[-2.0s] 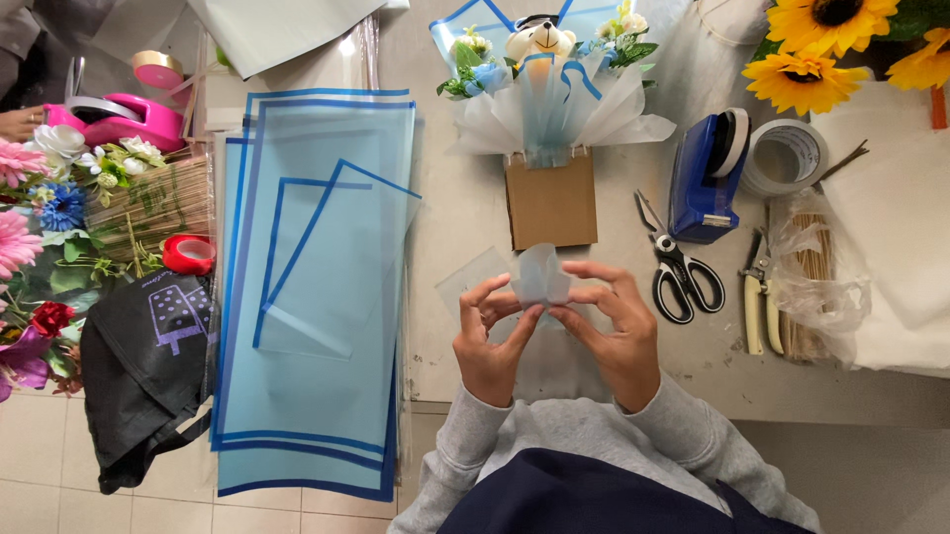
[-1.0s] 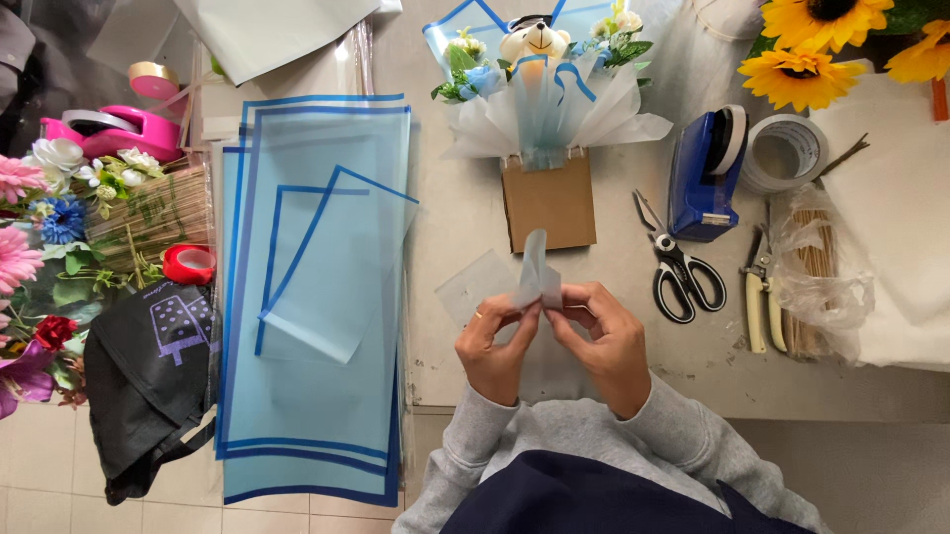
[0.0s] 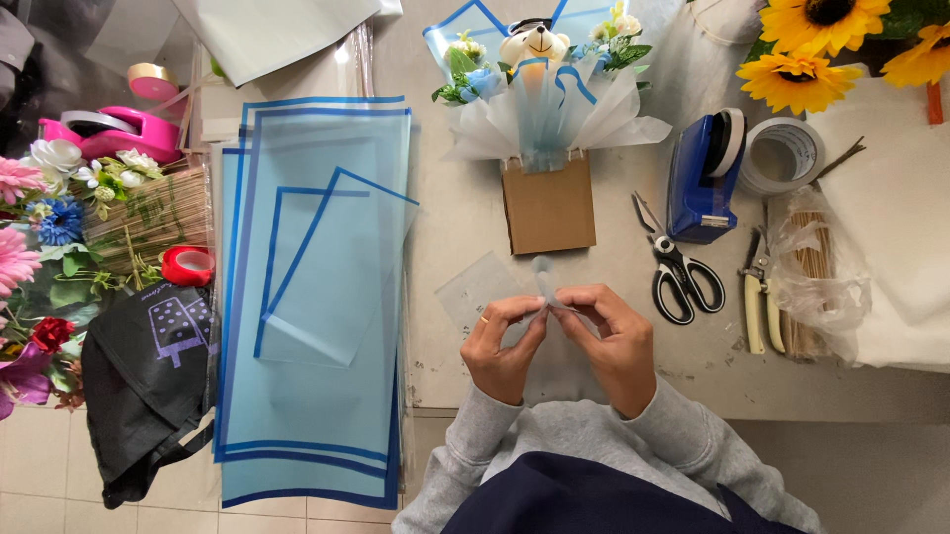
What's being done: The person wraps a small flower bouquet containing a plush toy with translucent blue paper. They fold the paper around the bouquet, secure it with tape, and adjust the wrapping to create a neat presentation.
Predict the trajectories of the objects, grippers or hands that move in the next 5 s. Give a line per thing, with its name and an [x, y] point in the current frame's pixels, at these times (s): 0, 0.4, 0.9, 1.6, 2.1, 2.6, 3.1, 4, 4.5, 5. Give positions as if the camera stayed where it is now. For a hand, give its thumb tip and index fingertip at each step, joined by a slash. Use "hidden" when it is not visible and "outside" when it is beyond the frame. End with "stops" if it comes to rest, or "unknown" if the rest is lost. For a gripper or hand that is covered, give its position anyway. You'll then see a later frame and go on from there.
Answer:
small pleated translucent blue paper: [545, 285] [542, 288] [542, 283] [538, 278] [541, 274] [561, 261] [546, 265] [535, 262] [541, 261] [543, 267]
left hand: [545, 307]/[540, 307] [545, 313]/[539, 311] [540, 309]/[530, 310] [538, 312]/[503, 292] [544, 310]/[510, 285] [574, 323]/[555, 303] [559, 314]/[550, 311] [552, 309]/[541, 305] [551, 305]/[545, 302] [564, 314]/[543, 315]
right hand: [554, 310]/[558, 304] [552, 314]/[556, 310] [549, 314]/[552, 308] [547, 316]/[550, 308] [553, 312]/[560, 300] [571, 293]/[606, 268] [553, 305]/[586, 263] [552, 302]/[551, 299] [560, 299]/[557, 295] [562, 300]/[563, 295]

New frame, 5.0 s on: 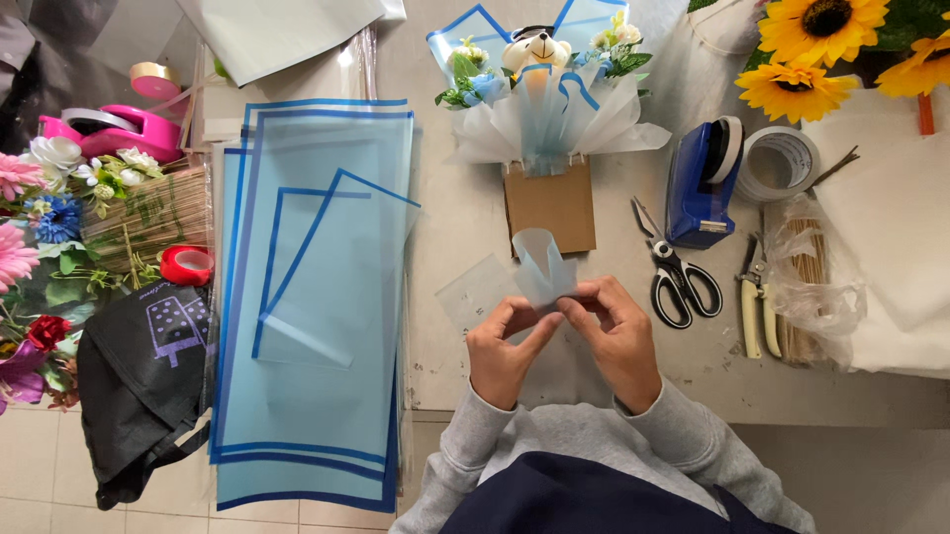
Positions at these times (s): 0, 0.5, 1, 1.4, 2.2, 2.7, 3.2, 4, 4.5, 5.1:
small pleated translucent blue paper: [543, 268] [538, 277] [518, 255] [514, 243] [530, 226] [549, 214] [548, 210] [540, 232] [522, 291] [502, 225]
left hand: [564, 315]/[543, 316] [559, 317]/[547, 327] [541, 289]/[536, 294] [540, 276]/[537, 283] [559, 262]/[555, 272] [573, 256]/[568, 261] [569, 258]/[563, 265] [557, 279]/[553, 290] [535, 335]/[527, 340] [513, 256]/[505, 261]
right hand: [562, 301]/[563, 296] [585, 307]/[587, 284] [714, 222]/[720, 214] [724, 220]/[731, 220] [703, 266]/[715, 265] [617, 279]/[612, 227] [575, 272]/[575, 256] [563, 284]/[579, 272] [540, 339]/[554, 306] [559, 254]/[565, 224]

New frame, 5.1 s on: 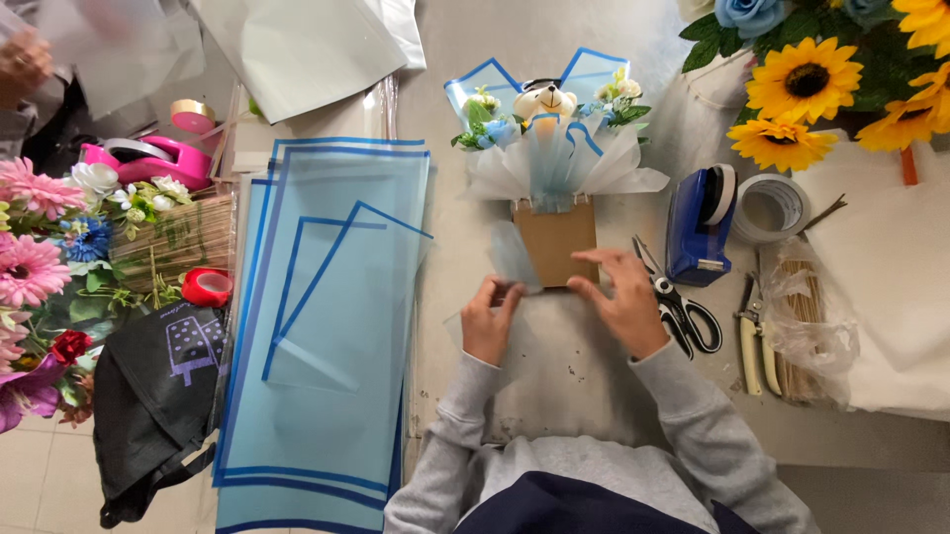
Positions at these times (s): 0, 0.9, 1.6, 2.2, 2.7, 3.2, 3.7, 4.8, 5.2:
small pleated translucent blue paper: [512, 257] [521, 201] [525, 198] [531, 196] stops
teddy bear bouquet on cardboard base: [552, 172] [556, 198] stops
left hand: [522, 285]/[514, 290] [531, 232]/[518, 233] [530, 223]/[517, 229] [533, 226]/[527, 226] [535, 226]/[530, 201] [536, 225]/[529, 195] stops
right hand: [566, 285]/[572, 257] [580, 269]/[584, 249] [555, 235]/[546, 229] [555, 231]/[547, 222] [556, 232]/[548, 224] [560, 235]/[547, 225] [678, 239]/[689, 220] [715, 269]/[716, 276] [707, 278]/[717, 281]

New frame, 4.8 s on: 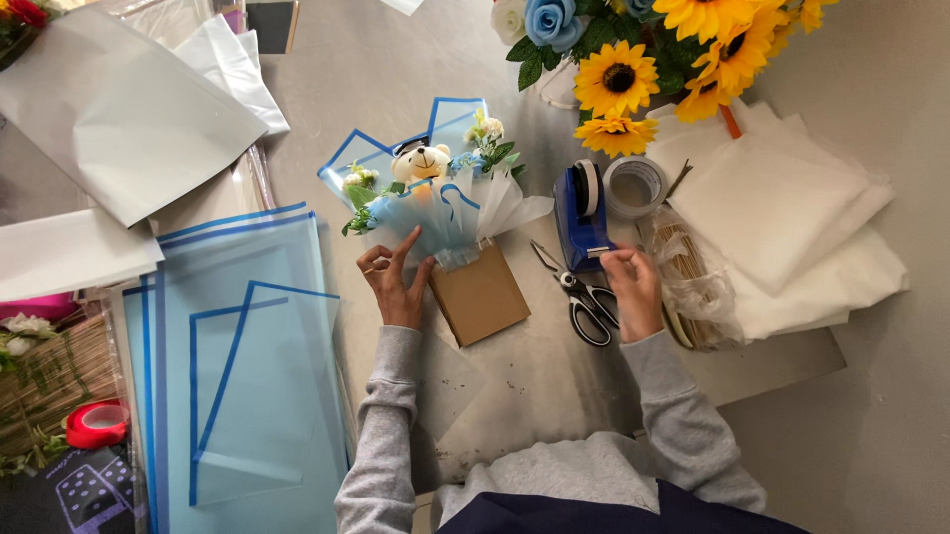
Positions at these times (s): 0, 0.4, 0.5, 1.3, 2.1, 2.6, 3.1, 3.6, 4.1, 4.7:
left hand: [435, 258]/[416, 231] [435, 256]/[417, 231] [435, 256]/[416, 230] [431, 258]/[413, 233] [428, 258]/[411, 233] [429, 258]/[412, 233] [432, 259]/[411, 231] [434, 257]/[413, 227] [436, 256]/[414, 228] [437, 254]/[384, 235]
right hand: [602, 256]/[606, 262] [601, 264]/[610, 264] [601, 264]/[610, 262] [468, 275]/[451, 245] [435, 257]/[437, 246] [436, 258]/[435, 248] [437, 257]/[439, 247] [441, 253]/[443, 241] stops

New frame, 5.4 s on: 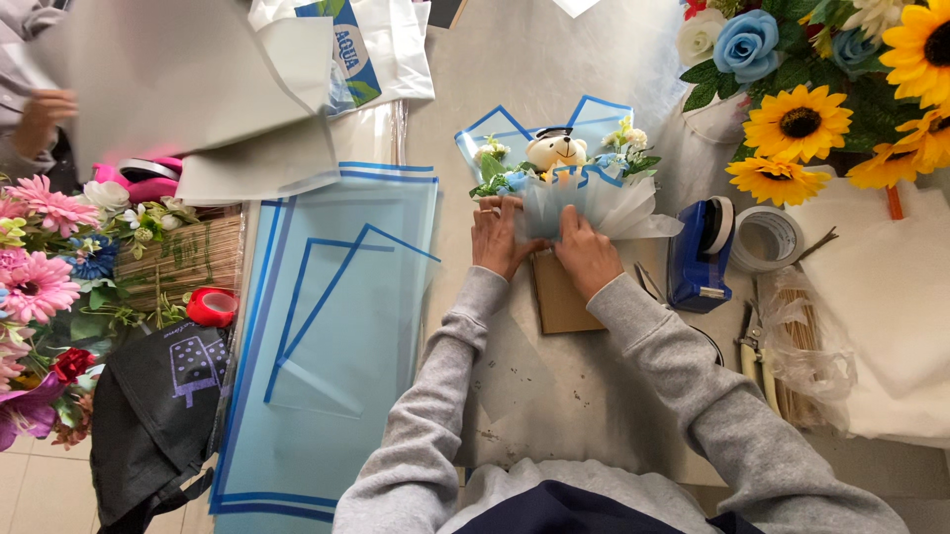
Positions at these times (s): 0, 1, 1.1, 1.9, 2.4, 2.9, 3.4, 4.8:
left hand: [545, 250]/[521, 209] [548, 244]/[516, 207] [548, 243]/[516, 207] [551, 241]/[550, 208] [549, 239]/[544, 202] stops
right hand: [556, 243]/[565, 228] [555, 266]/[562, 243] [557, 263]/[565, 242] [561, 260]/[568, 243] [632, 274]/[625, 266] [713, 282]/[713, 279] [718, 287]/[719, 289] [573, 266]/[564, 223]

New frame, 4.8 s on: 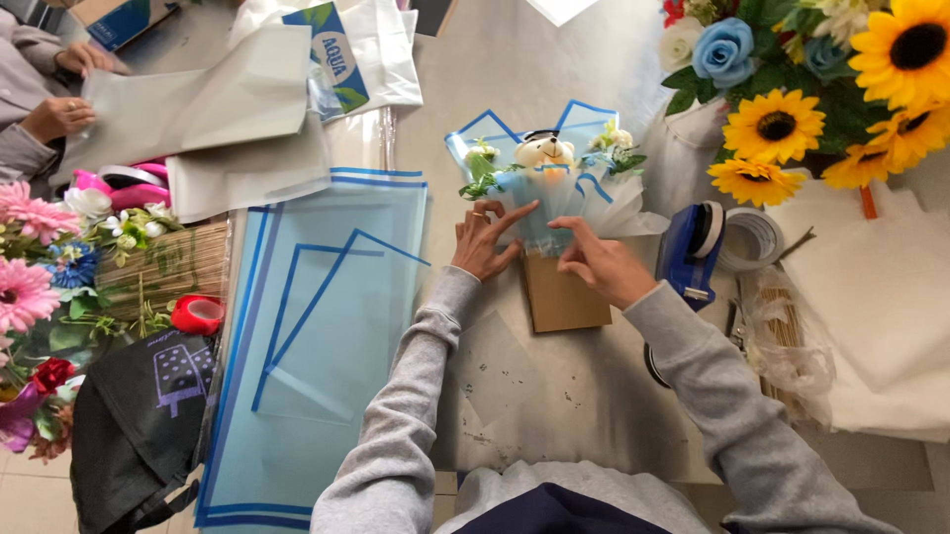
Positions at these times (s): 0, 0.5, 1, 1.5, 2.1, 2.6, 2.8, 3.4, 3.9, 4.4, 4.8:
small pleated translucent blue paper: [531, 212] [519, 204] [514, 207] [508, 217] [512, 216] [509, 216] [513, 212] [518, 216] stops
left hand: [520, 245]/[531, 206] [517, 244]/[523, 211] [492, 235]/[507, 208] [515, 247]/[510, 247] [518, 248]/[516, 252] stops
right hand: [562, 267]/[553, 224] [526, 245]/[521, 225] [523, 241]/[521, 218] [523, 241]/[522, 218] [514, 244]/[521, 217] [517, 246]/[523, 212] [518, 251]/[520, 238] [530, 271]/[526, 246] [528, 264]/[529, 240] stops

